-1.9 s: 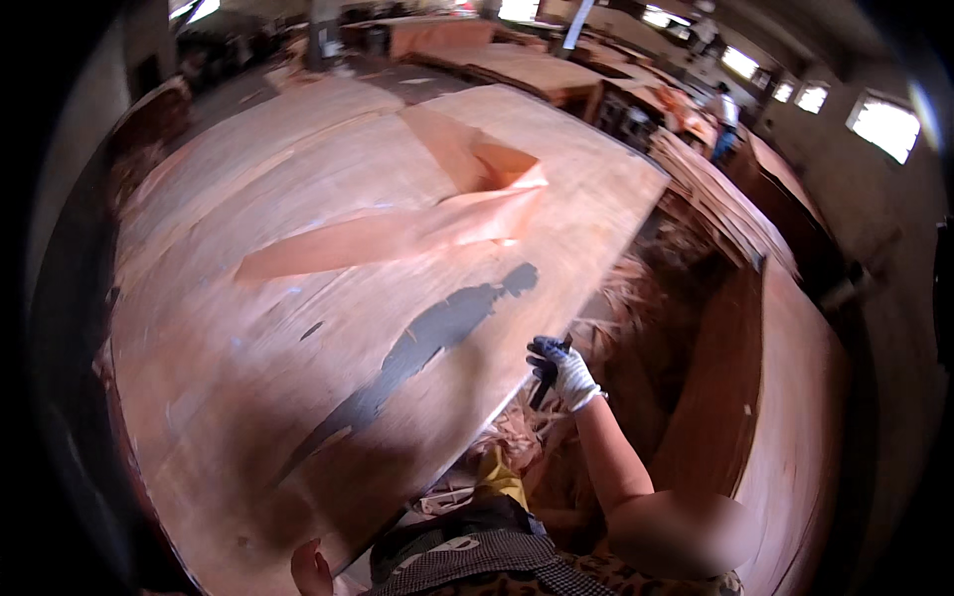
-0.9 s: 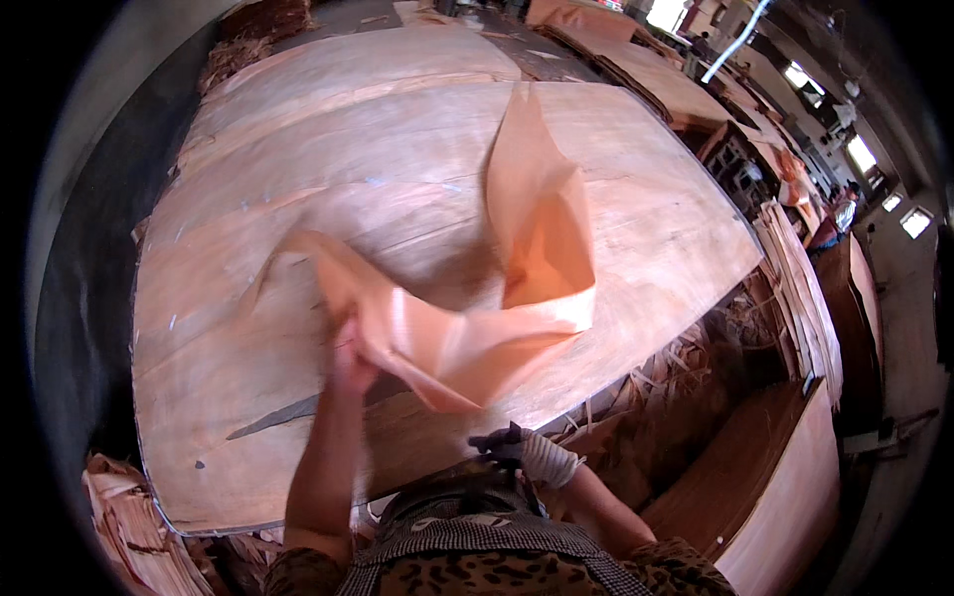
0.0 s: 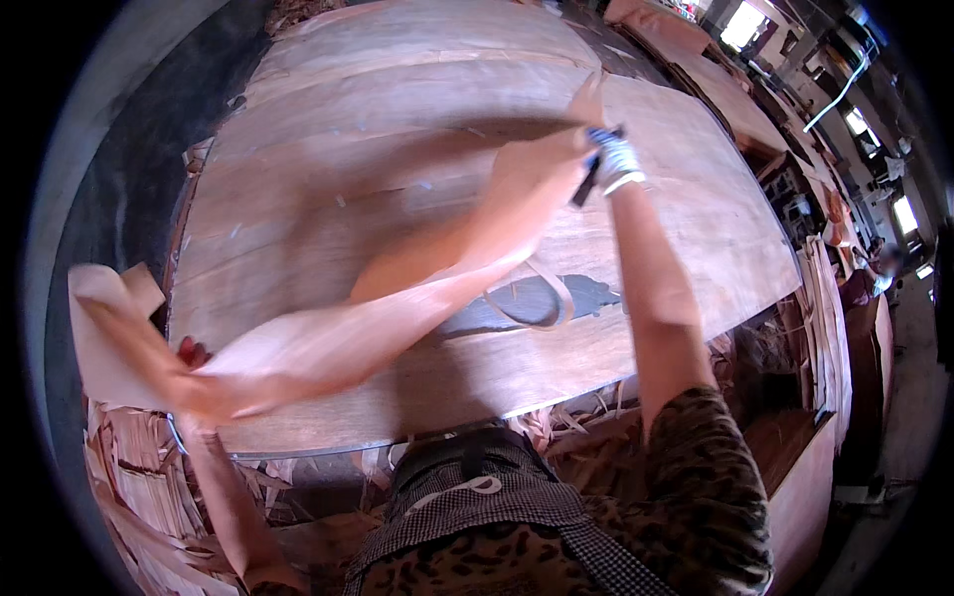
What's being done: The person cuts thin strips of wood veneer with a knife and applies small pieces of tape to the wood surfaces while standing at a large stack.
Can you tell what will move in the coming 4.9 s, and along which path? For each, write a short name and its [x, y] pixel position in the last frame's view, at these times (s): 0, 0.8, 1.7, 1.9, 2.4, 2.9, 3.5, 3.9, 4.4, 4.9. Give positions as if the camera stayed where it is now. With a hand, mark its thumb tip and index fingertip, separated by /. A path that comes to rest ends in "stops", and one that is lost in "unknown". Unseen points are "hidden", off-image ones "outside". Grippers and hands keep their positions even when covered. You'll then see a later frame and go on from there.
small dark knife: [590, 176] [572, 330] [579, 243] [600, 340] [593, 347] [609, 271] [572, 361] [526, 330] [638, 267] [655, 302]
large orange veneer sheet: [410, 305] [473, 275] [460, 246] [464, 270] [470, 309] [449, 289] [446, 265] [443, 262] [507, 236] [459, 272]
left hand: [186, 355]/[198, 340] [254, 384]/[261, 379] [462, 232]/[460, 184] [513, 307]/[484, 311] [367, 372]/[349, 369] [370, 274]/[372, 251] [314, 203]/[309, 200] [461, 374]/[460, 333] [436, 263]/[448, 245] [487, 353]/[490, 332]
right hand: [609, 129]/[609, 130] [557, 331]/[560, 328] [553, 240]/[553, 233] [579, 340]/[578, 333] [593, 348]/[591, 344] [602, 262]/[605, 251] [557, 359]/[550, 345] [525, 340]/[521, 320] [635, 260]/[636, 256] [652, 303]/[650, 296]

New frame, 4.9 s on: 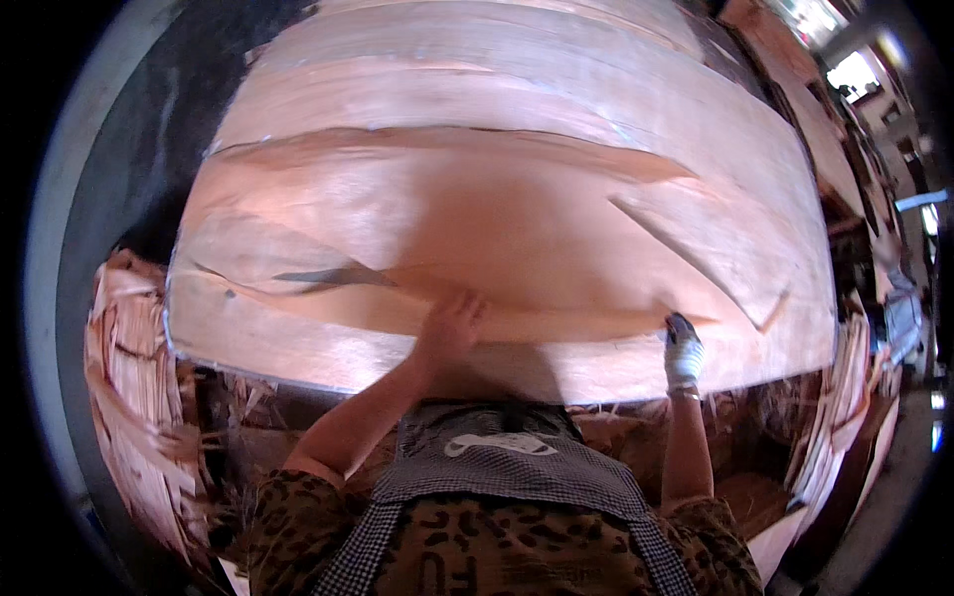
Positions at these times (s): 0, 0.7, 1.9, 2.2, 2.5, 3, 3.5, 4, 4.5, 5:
small dark knife: [674, 328] [706, 354] [754, 377] [743, 392] [715, 403] [654, 341] [456, 318] [233, 284] [526, 355] [550, 366]
large orange veneer sheet: [462, 238] [472, 258] [517, 324] [506, 328] [514, 322] [415, 319] [453, 319] stops
left hand: [473, 331]/[483, 309] [301, 257]/[314, 264] [319, 337]/[328, 333] [294, 345]/[303, 342] [306, 340]/[313, 339] [329, 347]/[334, 348] [355, 309]/[353, 287] [216, 292]/[205, 275] [207, 299]/[199, 285] [487, 327]/[482, 301]
right hand: [671, 328]/[671, 318] [707, 359]/[707, 344] [750, 380]/[749, 369] [741, 393]/[741, 380] [711, 406]/[711, 396] [648, 346]/[649, 332] [449, 317]/[453, 310] [236, 287]/[251, 284] [510, 362]/[511, 351] [565, 367]/[563, 365]

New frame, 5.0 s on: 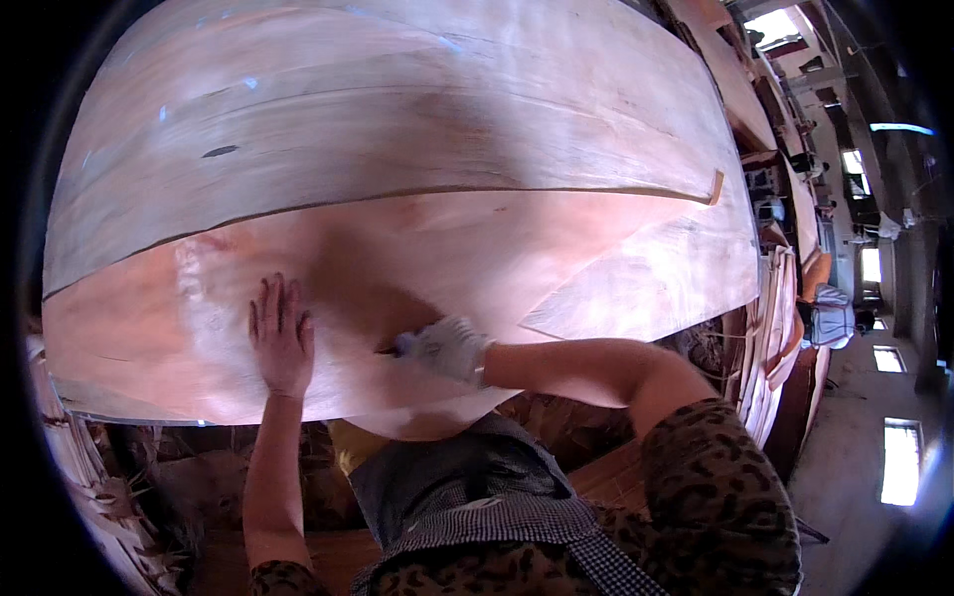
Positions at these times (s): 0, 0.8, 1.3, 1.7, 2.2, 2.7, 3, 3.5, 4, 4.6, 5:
small dark knife: [396, 350] [647, 228] [353, 264] [89, 327] [326, 226] [490, 213] [621, 266] [656, 198] [581, 105] [301, 131] [276, 139]
narrow curled veneer strip: hidden hidden hidden hidden hidden hidden [578, 218] [585, 202] [307, 29] [223, 181] [185, 175]
left hand: [301, 316]/[289, 285] [309, 324]/[293, 285] [95, 320]/[84, 306] [95, 334]/[62, 323] [93, 335]/[77, 318] [260, 267]/[248, 233] [252, 267]/[243, 232] [253, 266]/[241, 233] [220, 218]/[205, 197] [69, 188]/[74, 170] [180, 215]/[184, 168]
right hand: [414, 350]/[414, 346] [630, 233]/[628, 230] [343, 270]/[343, 258] [92, 318]/[95, 309] [338, 230]/[316, 212] [501, 222]/[485, 203] [623, 274]/[621, 261] [653, 204]/[657, 192] [611, 140]/[597, 122] [290, 154]/[303, 154] [268, 152]/[285, 141]

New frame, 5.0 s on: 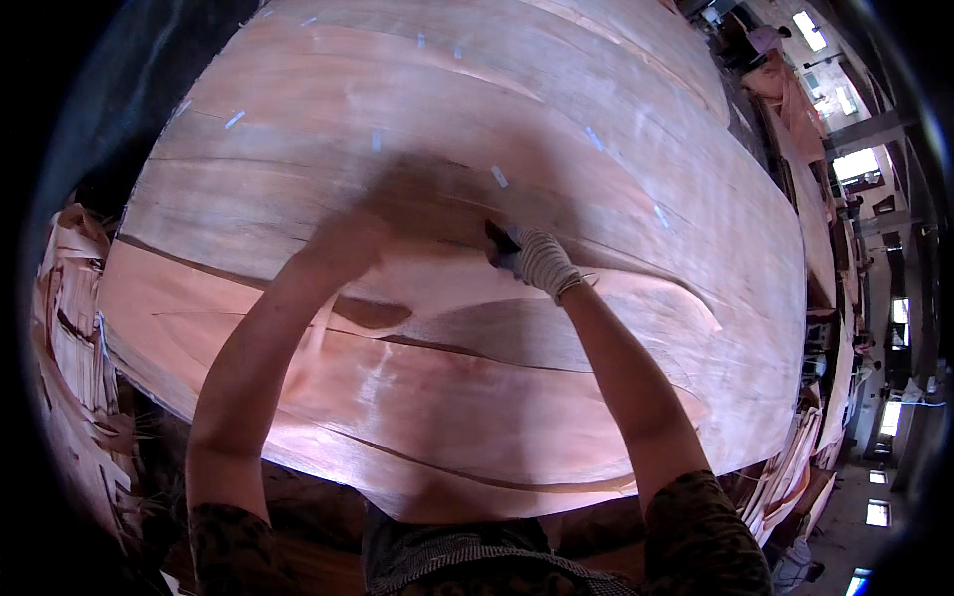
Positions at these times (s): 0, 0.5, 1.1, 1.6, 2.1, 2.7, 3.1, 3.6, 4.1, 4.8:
small dark knife: [501, 243] [498, 257] [522, 285] [442, 237] [581, 312] [573, 320] [460, 239] [515, 257] [521, 404] [554, 506]
narrow curled veneer strip: [440, 271] [443, 241] [445, 223] [445, 223] [445, 223] [509, 256] [404, 261] [285, 309] [198, 351] [198, 351]
wide tapered veneer strip: [440, 489] [440, 489] [440, 489] [440, 489] [440, 489] [440, 489] [440, 489] [440, 489] [440, 489] [313, 419]
left hand: [383, 279]/[394, 224] [427, 246]/[432, 220] [439, 245]/[408, 201] [443, 247]/[405, 192] [438, 246]/[409, 192] [431, 229]/[418, 193] [358, 212]/[364, 193] [72, 403]/[61, 394] [377, 481]/[369, 465] [252, 468]/[256, 457]
right hand: [493, 255]/[505, 247] [498, 261]/[503, 252] [530, 281]/[527, 280] [461, 243]/[461, 234] [588, 319]/[593, 313] [569, 332]/[569, 326] [467, 256]/[467, 246] [493, 260]/[488, 258] [523, 413]/[519, 401] [547, 510]/[543, 501]

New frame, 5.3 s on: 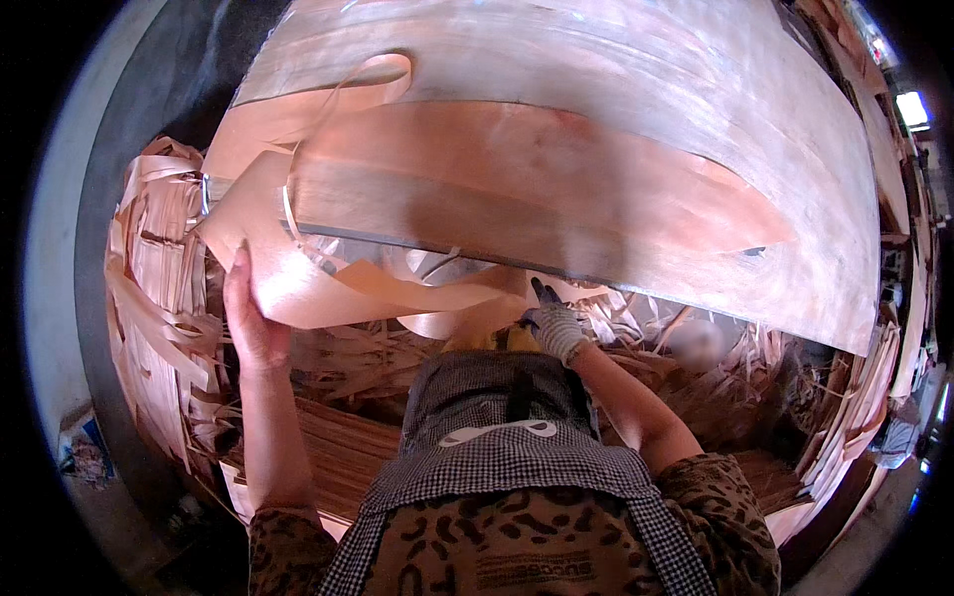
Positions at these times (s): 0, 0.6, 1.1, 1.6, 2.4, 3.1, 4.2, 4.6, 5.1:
small dark knife: [532, 319] [525, 337] [608, 158] outside [702, 280] [878, 476] [809, 261] [690, 230] [794, 261]
wide tapered veneer strip: [365, 295] [291, 290] [371, 208] [303, 251] [556, 206] [793, 422] [743, 266] stops
left hand: [234, 258]/[255, 233] [197, 276]/[223, 249] [322, 257]/[352, 228] [212, 458]/[203, 433] [535, 269]/[570, 244] [723, 388]/[719, 376] [706, 247]/[708, 224] [686, 240]/[685, 214] unknown
right hand: [529, 327]/[523, 314] [517, 337]/[510, 319] [563, 145]/[546, 133] outside [680, 281]/[659, 213] [874, 465]/[876, 458] [807, 262]/[805, 252] [702, 246]/[698, 237] [793, 267]/[792, 264]

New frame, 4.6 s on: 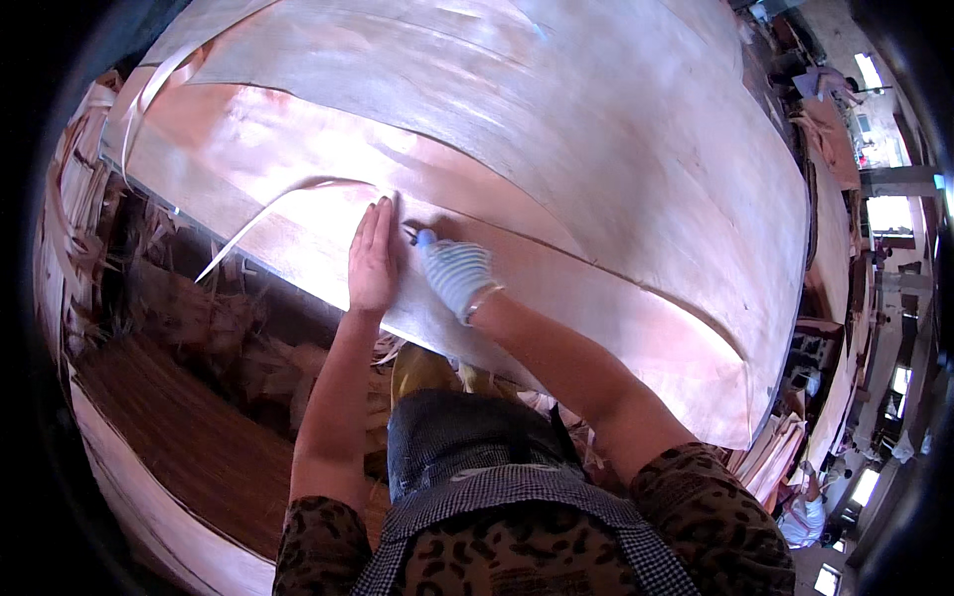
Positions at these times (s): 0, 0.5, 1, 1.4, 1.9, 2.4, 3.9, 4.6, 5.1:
small dark knife: [416, 234] [614, 307] [458, 242] [597, 334] [674, 398] [662, 502] [753, 380] [753, 381] [731, 428]
wide tapered veneer strip: [522, 298] [522, 298] [522, 298] [522, 298] [638, 359] [593, 433] [747, 388] [783, 386] [783, 386]
right hand: [430, 256]/[432, 246] [610, 314]/[611, 311] [468, 251]/[476, 253] [605, 334]/[609, 330] [673, 397]/[679, 394] [656, 499]/[666, 493] [753, 388]/[753, 388] [755, 385]/[754, 380] [733, 429]/[733, 421]

